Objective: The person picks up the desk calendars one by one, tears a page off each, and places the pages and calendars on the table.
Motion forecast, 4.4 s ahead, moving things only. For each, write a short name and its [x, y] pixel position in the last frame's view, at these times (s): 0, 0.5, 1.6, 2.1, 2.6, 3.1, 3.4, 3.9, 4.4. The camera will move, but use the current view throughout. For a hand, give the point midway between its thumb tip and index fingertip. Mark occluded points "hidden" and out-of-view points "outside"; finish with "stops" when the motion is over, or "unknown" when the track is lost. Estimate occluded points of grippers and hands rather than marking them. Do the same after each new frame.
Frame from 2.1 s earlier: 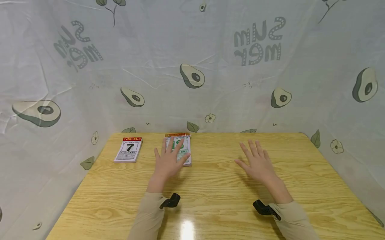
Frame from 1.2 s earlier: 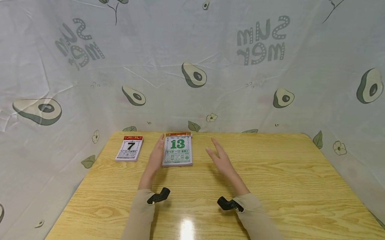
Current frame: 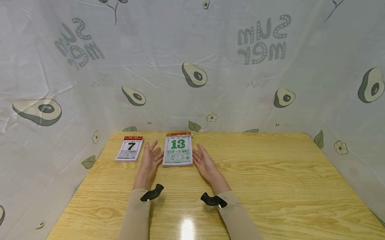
left hand: [156, 141] [154, 141] [155, 144] [161, 144] [167, 147] stops

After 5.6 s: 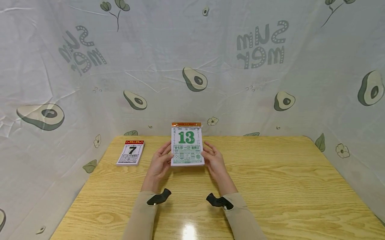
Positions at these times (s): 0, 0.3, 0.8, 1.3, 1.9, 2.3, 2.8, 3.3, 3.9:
large green-print tear-off calendar: [187, 144] [188, 144] [191, 142] [197, 141] [199, 142] [196, 143] [194, 144] [191, 147] [190, 147]
left hand: [176, 148] [178, 147] [180, 144] [182, 140] [183, 138] [178, 137] stops
right hand: [207, 147] [209, 146] [212, 145] [218, 143] [220, 143] [216, 145] [215, 145] [211, 147] [216, 137]

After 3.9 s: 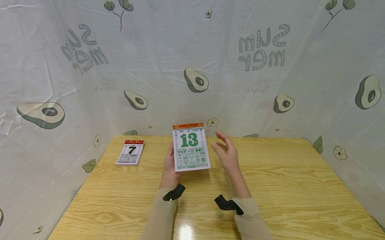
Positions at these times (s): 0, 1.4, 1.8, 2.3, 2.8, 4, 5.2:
right hand: [217, 138] [190, 164] [191, 165] [191, 166] [192, 164] [193, 163] [199, 153]

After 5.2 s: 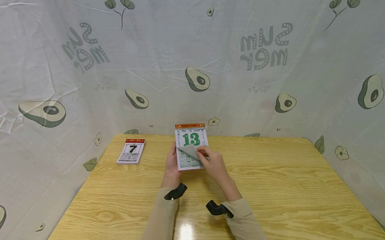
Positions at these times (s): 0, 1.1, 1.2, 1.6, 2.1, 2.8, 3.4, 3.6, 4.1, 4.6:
thin calendar page with green 13: [192, 145] [196, 144] [196, 144] [198, 144] [198, 145] [199, 145] [200, 145] stops
right hand: [200, 152] [207, 149] [208, 149] [210, 148] [211, 148] [211, 149] [214, 148] [214, 148] stops

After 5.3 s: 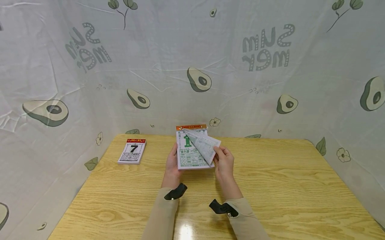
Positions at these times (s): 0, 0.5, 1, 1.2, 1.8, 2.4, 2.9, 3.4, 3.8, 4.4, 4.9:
large green-print tear-off calendar: [192, 149] [192, 149] [194, 151] [195, 151] [195, 151] [195, 151] [194, 150] [194, 150] [194, 150] [197, 154] [199, 156]
thin calendar page with green 13: [205, 145] [204, 145] [206, 147] [208, 148] [208, 148] [207, 148] [206, 147] [207, 147] [206, 147] [209, 152] [211, 154]
left hand: [183, 139] [184, 139] [186, 139] [187, 139] [187, 139] [187, 139] [186, 140] [186, 140] [186, 140] [192, 141] [195, 143]

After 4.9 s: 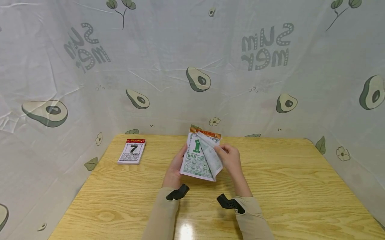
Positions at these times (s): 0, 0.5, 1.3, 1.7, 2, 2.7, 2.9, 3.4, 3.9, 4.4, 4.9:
thin calendar page with green 13: [211, 154] [211, 151] [211, 149] [212, 150] [212, 150] [213, 150] [213, 148] [213, 149] [214, 150] [215, 151] [219, 157]
left hand: [195, 142] [193, 142] [189, 140] [189, 140] [189, 140] [189, 140] [188, 140] [187, 140] [187, 140] [186, 139] [191, 141]
right hand: [219, 148] [220, 147] [222, 145] [223, 144] [224, 144] [225, 144] [225, 143] [226, 144] [228, 144] [224, 145] [224, 145]

